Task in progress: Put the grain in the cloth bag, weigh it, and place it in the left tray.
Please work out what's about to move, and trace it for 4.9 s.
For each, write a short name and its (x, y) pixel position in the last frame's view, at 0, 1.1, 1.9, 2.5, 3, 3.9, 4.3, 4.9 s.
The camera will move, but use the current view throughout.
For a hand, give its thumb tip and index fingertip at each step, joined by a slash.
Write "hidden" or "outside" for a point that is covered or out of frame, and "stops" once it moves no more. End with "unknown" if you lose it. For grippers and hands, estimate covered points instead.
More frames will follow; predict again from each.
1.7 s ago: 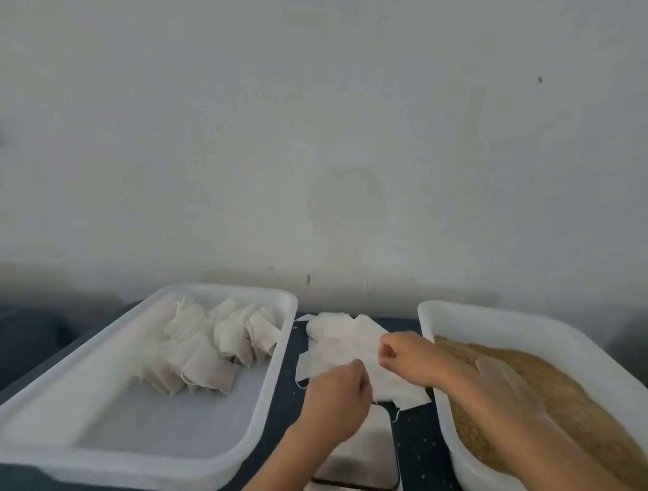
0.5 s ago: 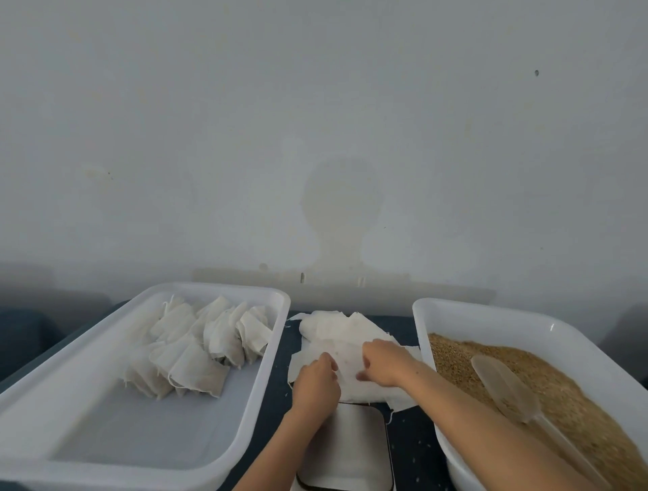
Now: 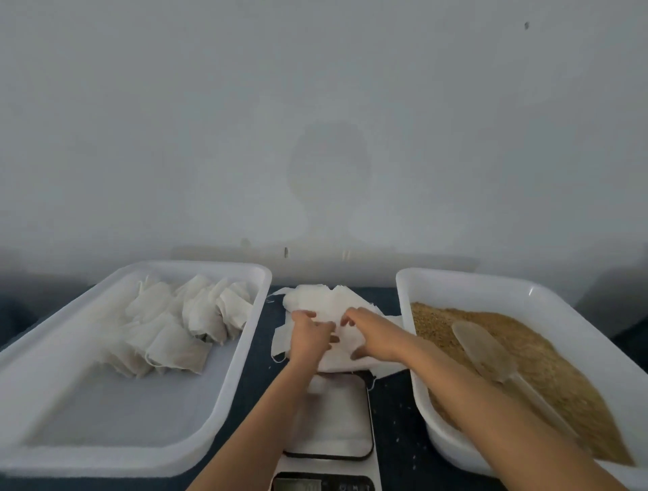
white cloth drawstring bag: hidden (456, 327) (486, 375) (484, 337) (494, 361) (493, 375) (491, 376) (474, 364)
clear plastic scoop: (501, 366) (501, 366) (501, 366) (501, 366) (501, 366) (501, 366) (506, 371) (512, 377)
left hand: (331, 326)/(316, 318) (466, 330)/(438, 294) (500, 338)/(496, 350) (457, 323)/(452, 322) (505, 343)/(491, 358) (495, 346)/(496, 368) (476, 346)/(486, 353) (477, 350)/(465, 356)
right hand: (348, 356)/(341, 325) (482, 335)/(479, 336) (508, 348)/(510, 355) (507, 350)/(504, 354) (498, 342)/(488, 357) (497, 344)/(487, 360) (498, 359)/(498, 369) (508, 386)/(524, 387)

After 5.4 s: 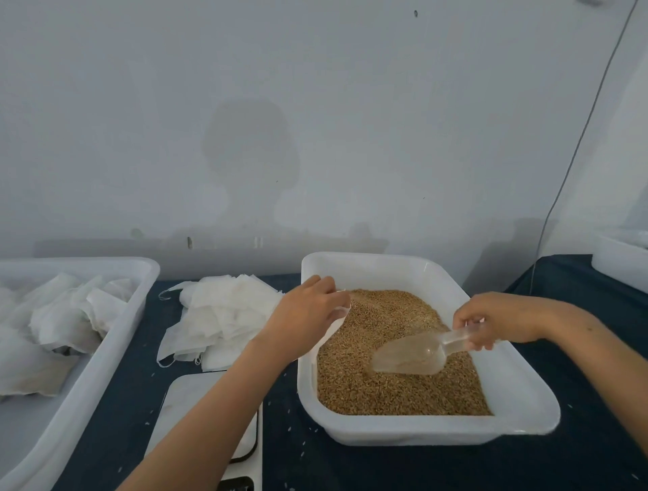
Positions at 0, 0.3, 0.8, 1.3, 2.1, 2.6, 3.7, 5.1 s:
white cloth drawstring bag: (334, 324) (334, 332) (331, 315) (339, 317) (356, 339) (352, 321) (345, 338) (344, 305)
clear plastic scoop: (430, 349) (393, 351) (385, 345) (419, 333) (431, 288) (450, 311) (427, 304) (438, 314)
left hand: (348, 304)/(349, 303) (347, 311)/(350, 312) (332, 293)/(339, 294) (335, 301)/(347, 300) (373, 316)/(371, 316) (345, 296)/(346, 299) (357, 320)/(358, 322) (330, 279)/(331, 286)
right hand: (461, 345)/(460, 349) (415, 350)/(411, 349) (407, 334)/(406, 333) (452, 339)/(440, 338) (461, 270)/(445, 265) (485, 293)/(469, 287) (465, 295)/(448, 284) (465, 326)/(463, 333)

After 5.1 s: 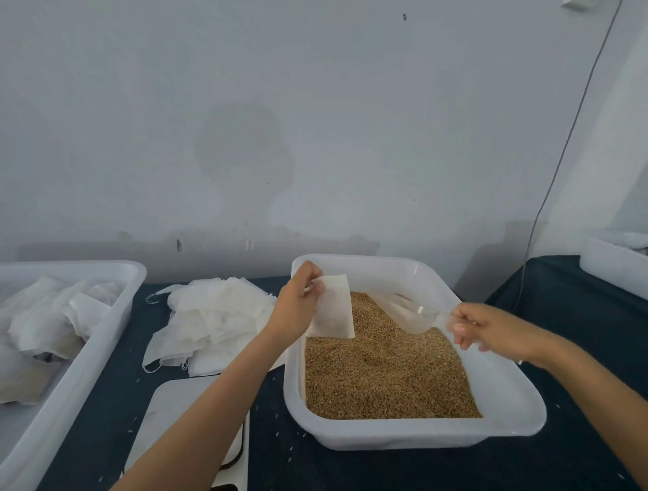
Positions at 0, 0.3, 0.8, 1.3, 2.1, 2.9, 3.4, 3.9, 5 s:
white cloth drawstring bag: (332, 308) (346, 307) (306, 319) (200, 369) (198, 397) (198, 397) (192, 387) outside outside
clear plastic scoop: (423, 317) (405, 350) (361, 369) (254, 414) stops
left hand: (318, 282)/(318, 288) (338, 277)/(336, 283) (298, 286)/(297, 288) (186, 356)/(170, 369) (153, 351)/(147, 340) (167, 363)/(167, 357) (201, 347)/(191, 346) outside outside
right hand: (453, 328)/(451, 335) (425, 356)/(426, 359) (303, 310)/(300, 299) (207, 346)/(213, 358) (236, 346)/(231, 333) (237, 354)/(230, 344) (190, 345)/(181, 336) outside outside

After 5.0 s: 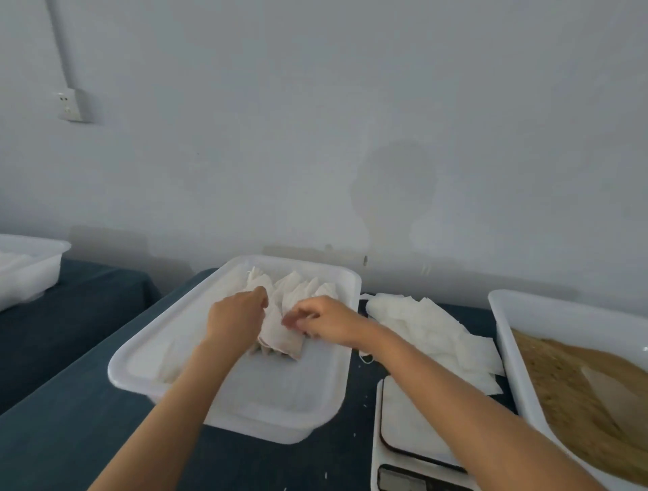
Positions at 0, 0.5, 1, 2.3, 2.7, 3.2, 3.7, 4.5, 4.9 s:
white cloth drawstring bag: hidden (430, 320) (471, 294) outside (644, 421) (616, 411) (632, 413) (617, 380) (597, 414)
clear plastic scoop: (624, 407) (624, 407) (624, 407) (624, 407) (624, 407) (624, 407) (624, 407) (624, 407) outside
left hand: (256, 302)/(262, 296) (312, 312)/(316, 315) (364, 298)/(366, 294) (639, 389)/outside outside (617, 370)/(618, 398) (614, 399)/(609, 406) (614, 381)/(611, 382) (617, 377)/(615, 374)
right hand: (300, 323)/(282, 323) (442, 335)/(441, 317) (492, 280)/(490, 287) (627, 383)/(627, 394) (619, 387)/(609, 398) (635, 367)/(587, 380) (633, 406)/(641, 426) outside outside

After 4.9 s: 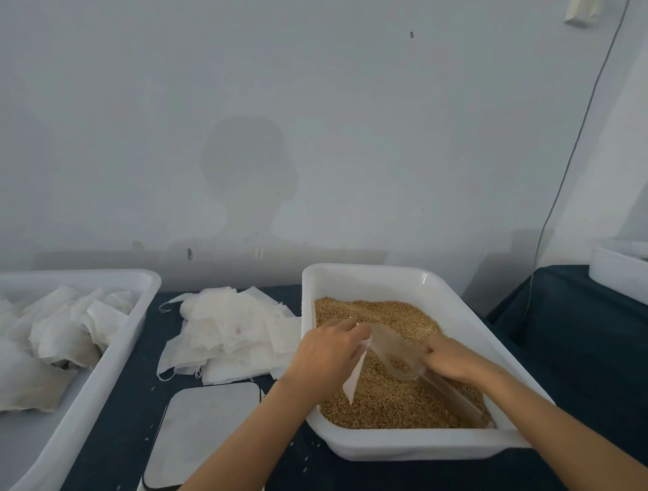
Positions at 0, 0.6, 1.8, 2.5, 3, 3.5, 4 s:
white cloth drawstring bag: (355, 370) (353, 334) (353, 341) (349, 335) (366, 335) (355, 357) (349, 342)
clear plastic scoop: (411, 364) (417, 366) (442, 346) (424, 381) (431, 328) (413, 312) (396, 290)
left hand: (367, 332)/(370, 329) (350, 339)/(359, 330) (344, 344)/(358, 335) (336, 348)/(357, 330) (366, 339)/(372, 338) (372, 339)/(369, 340) (351, 318)/(353, 324)
right hand: (412, 355)/(427, 370) (413, 371)/(424, 370) (459, 347)/(475, 361) (440, 397)/(442, 386) (456, 340)/(454, 338) (435, 311)/(416, 290) (418, 277)/(419, 268)

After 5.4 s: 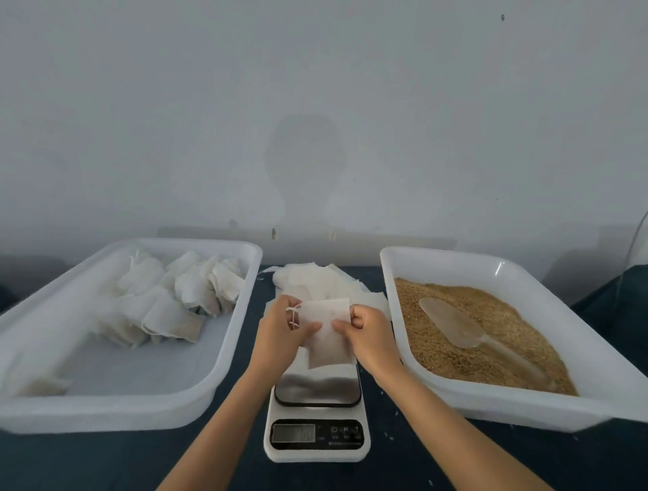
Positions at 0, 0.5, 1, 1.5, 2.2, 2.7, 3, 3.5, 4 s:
white cloth drawstring bag: (327, 332) (321, 348) (321, 348) (321, 348) (320, 374) (242, 311) (134, 333) (46, 369) hidden
left hand: (320, 322)/(304, 307) (288, 321)/(283, 311) (285, 323)/(278, 308) (306, 324)/(298, 314) (323, 352)/(310, 353) (240, 290)/(228, 300) (127, 310)/(116, 323) (4, 362)/(16, 363) (86, 307)/(80, 296)
right hand: (332, 321)/(346, 335) (349, 323)/(347, 308) (356, 321)/(351, 309) (336, 322)/(337, 313) (332, 352)/(328, 343) (243, 279)/(239, 275) (153, 296)/(142, 292) (75, 392)/(61, 394) (218, 269)/(194, 270)

